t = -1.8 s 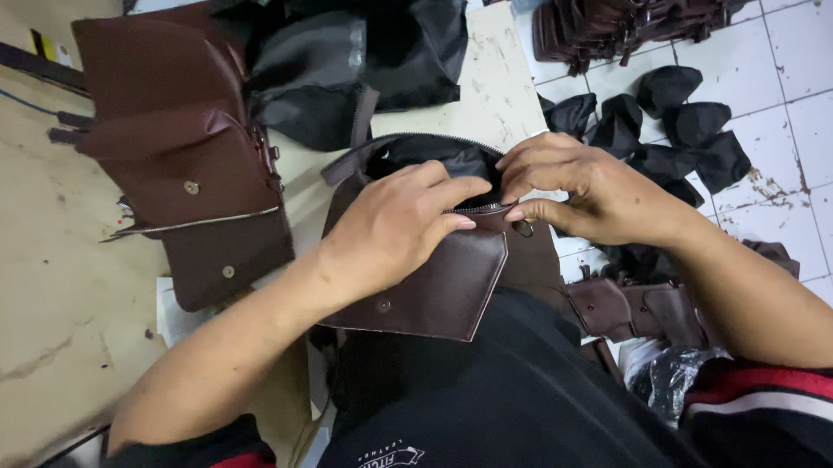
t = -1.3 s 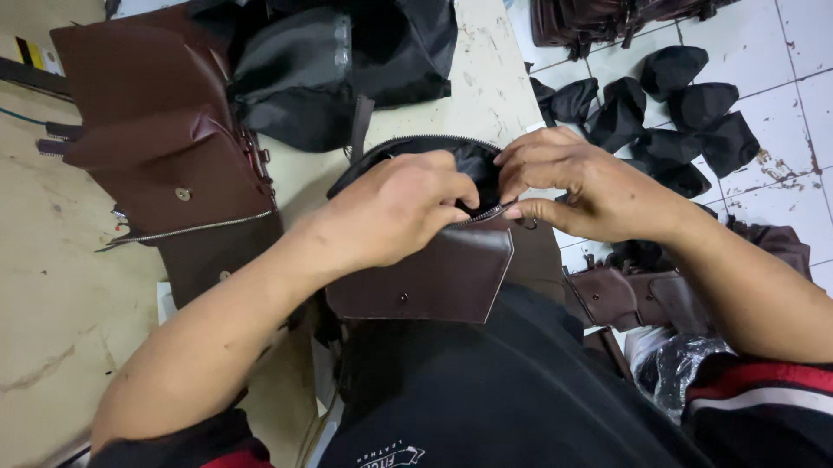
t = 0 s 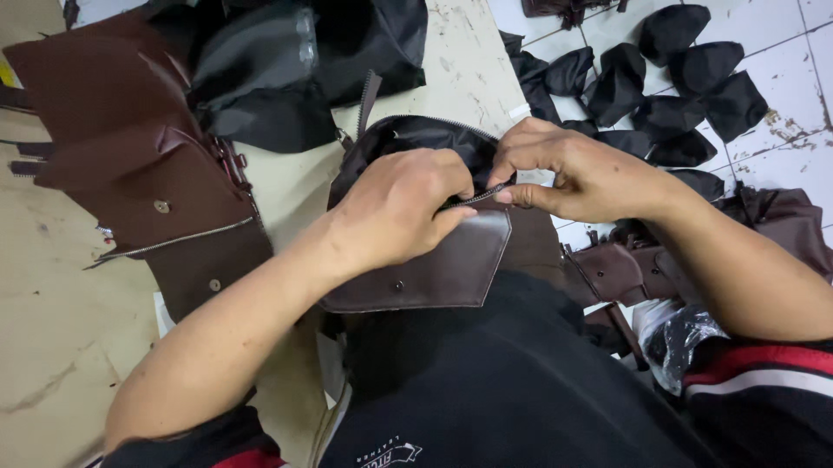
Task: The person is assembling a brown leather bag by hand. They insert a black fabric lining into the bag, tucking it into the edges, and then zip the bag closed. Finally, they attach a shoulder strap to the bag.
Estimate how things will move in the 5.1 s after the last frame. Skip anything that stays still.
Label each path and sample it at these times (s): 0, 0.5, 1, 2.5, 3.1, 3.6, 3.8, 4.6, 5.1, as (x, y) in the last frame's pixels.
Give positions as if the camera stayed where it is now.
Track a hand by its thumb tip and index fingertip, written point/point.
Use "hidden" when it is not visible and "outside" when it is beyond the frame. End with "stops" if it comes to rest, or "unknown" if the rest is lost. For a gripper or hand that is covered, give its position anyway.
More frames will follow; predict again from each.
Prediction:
brown leather bag with black lining: (436, 214) (437, 217) (434, 220) (422, 224) (434, 212) (436, 214) (435, 215) (423, 216) (437, 214)
left hand: (471, 215)/(463, 196) (473, 212)/(461, 201) (465, 227)/(447, 225) (470, 228)/(457, 231) (477, 223)/(464, 212) (467, 217)/(449, 217) (464, 223)/(443, 224) (454, 209)/(443, 233) (459, 217)/(471, 202)
right hand: (503, 204)/(487, 194) (502, 221)/(489, 202) (500, 223)/(493, 214) (497, 237)/(488, 219) (502, 220)/(498, 212) (497, 223)/(491, 217) (497, 225)/(488, 217) (485, 223)/(483, 214) (497, 214)/(505, 201)

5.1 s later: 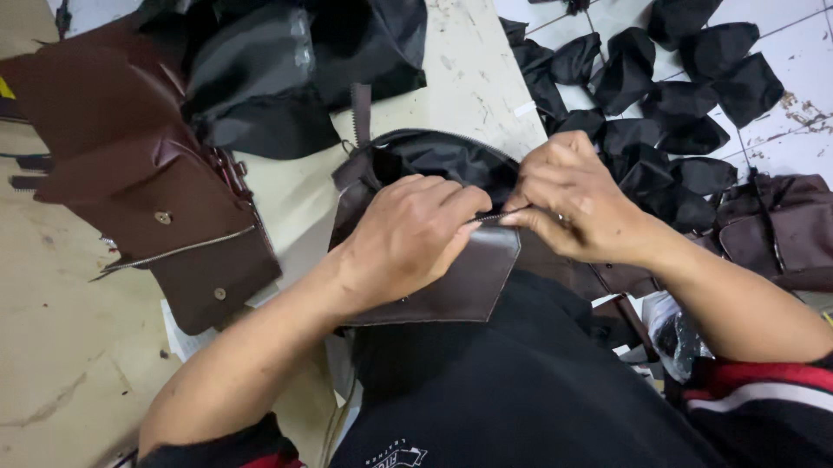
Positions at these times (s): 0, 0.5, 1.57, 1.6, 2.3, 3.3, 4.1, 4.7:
brown leather bag with black lining: (441, 224) (447, 222) (452, 215) (452, 215) (432, 226) (432, 238) (435, 222) (431, 227)
left hand: (464, 226)/(476, 212) (469, 224)/(478, 228) (472, 215)/(482, 220) (472, 215)/(482, 220) (490, 223)/(492, 211) (348, 184)/(340, 149) (348, 202)/(363, 187) (374, 228)/(374, 220)
right hand: (503, 223)/(511, 208) (526, 220)/(514, 218) (514, 208)/(512, 198) (514, 206)/(514, 198) (521, 224)/(509, 222) (529, 201)/(503, 188) (408, 226)/(403, 198) (434, 214)/(417, 225)

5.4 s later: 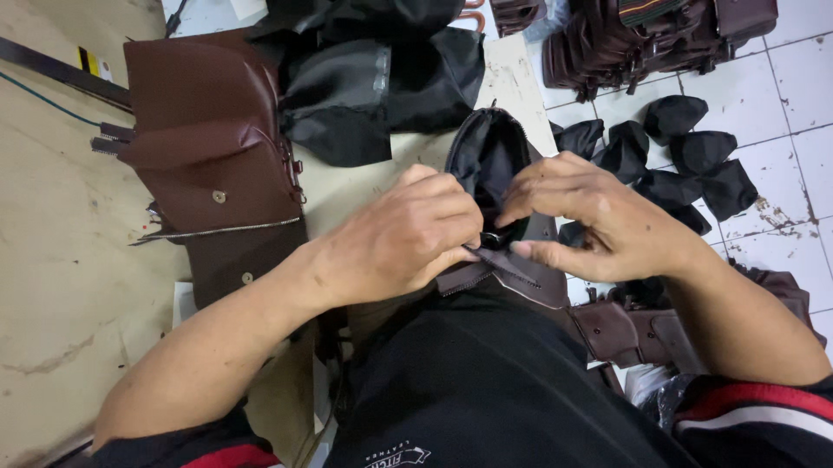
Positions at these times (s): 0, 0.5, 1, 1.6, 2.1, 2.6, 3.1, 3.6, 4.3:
brown leather bag with black lining: (484, 227) (497, 228) (496, 228) (503, 227) (504, 221) (505, 218) (504, 209) (502, 211) (507, 206)
left hand: (478, 258)/(468, 245) (499, 260)/(482, 250) (494, 258)/(478, 247) (502, 259)/(477, 249) (495, 252)/(490, 238) (478, 243)/(487, 234) (498, 228)/(505, 229) (501, 242)/(510, 241) (481, 245)/(491, 262)
right hand: (519, 253)/(497, 230) (517, 250)/(520, 240) (535, 233)/(529, 217) (534, 223)/(541, 218) (553, 242)/(527, 205) (517, 229)/(515, 220) (536, 264)/(515, 228) (543, 241)/(514, 233) (530, 259)/(533, 233)

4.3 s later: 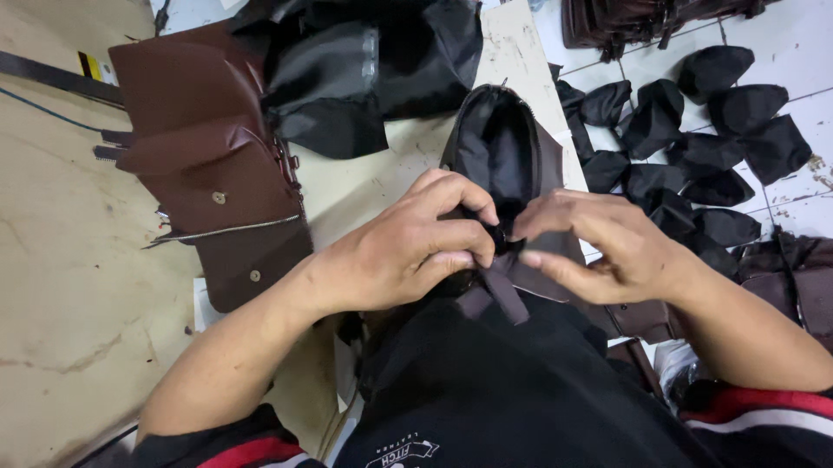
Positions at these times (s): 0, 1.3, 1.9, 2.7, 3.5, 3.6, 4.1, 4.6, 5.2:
left hand: (469, 251)/(480, 270) (491, 260)/(489, 261) (486, 252)/(488, 257) (481, 241)/(474, 256) (478, 250)/(471, 254) (476, 248)/(470, 255) (479, 257)/(475, 261) (473, 262)/(474, 264) (471, 265)/(478, 265)
right hand: (524, 264)/(527, 236) (523, 240)/(510, 232) (519, 248)/(500, 240) (524, 252)/(499, 251) (523, 248)/(495, 251) (521, 247)/(491, 249) (514, 251)/(488, 253) (511, 250)/(489, 250) (509, 254)/(482, 249)

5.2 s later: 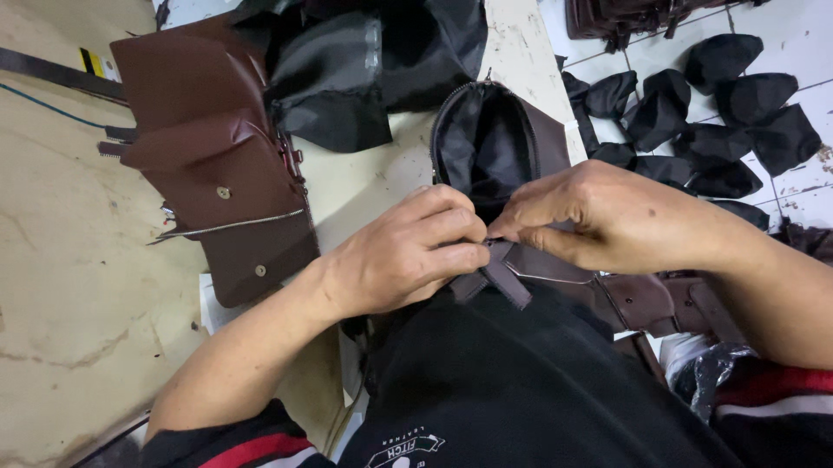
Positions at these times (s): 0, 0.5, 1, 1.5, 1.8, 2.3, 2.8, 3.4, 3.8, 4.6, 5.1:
brown leather bag with black lining: (491, 204) (481, 203) (472, 203) (473, 209) (470, 211) (465, 231) (481, 246) (477, 231) (474, 230) (469, 225) (468, 224)
left hand: (478, 255)/(484, 256) (468, 244)/(471, 250) (454, 239)/(451, 250) (457, 272)/(455, 238) (411, 248)/(447, 230) (387, 254)/(409, 222) (403, 258)/(422, 243) (415, 250)/(417, 235) (414, 247)/(414, 234) (414, 236)/(412, 222) (413, 228)/(414, 222)
right hand: (515, 244)/(488, 240) (528, 251)/(476, 241) (487, 252)/(467, 239) (479, 250)/(463, 241) (474, 253)/(459, 223) (472, 226)/(447, 185) (480, 262)/(458, 218) (464, 222)/(455, 224) (464, 217)/(438, 224) (455, 206)/(432, 212) (454, 209)/(431, 215)

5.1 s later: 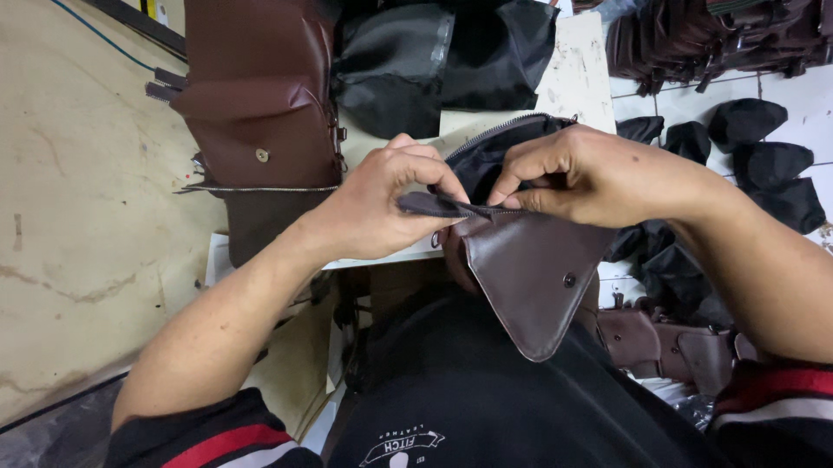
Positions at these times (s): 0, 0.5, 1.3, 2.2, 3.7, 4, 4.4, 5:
brown leather bag with black lining: (522, 225) (524, 222) (527, 223) (512, 222) (507, 225) (507, 218) (512, 220) (523, 244)
left hand: (464, 220)/(468, 214) (458, 212)/(460, 207) (462, 214)/(463, 204) (451, 216)/(445, 195) (418, 197)/(441, 202) (425, 187)/(436, 195) (428, 186)/(437, 192) (416, 204)/(437, 203)
right hand: (511, 208)/(486, 210) (511, 199)/(484, 204) (498, 219)/(491, 218) (468, 208)/(468, 206) (505, 207)/(501, 197) (524, 214)/(514, 197) (535, 192)/(519, 173) (565, 209)/(543, 188)

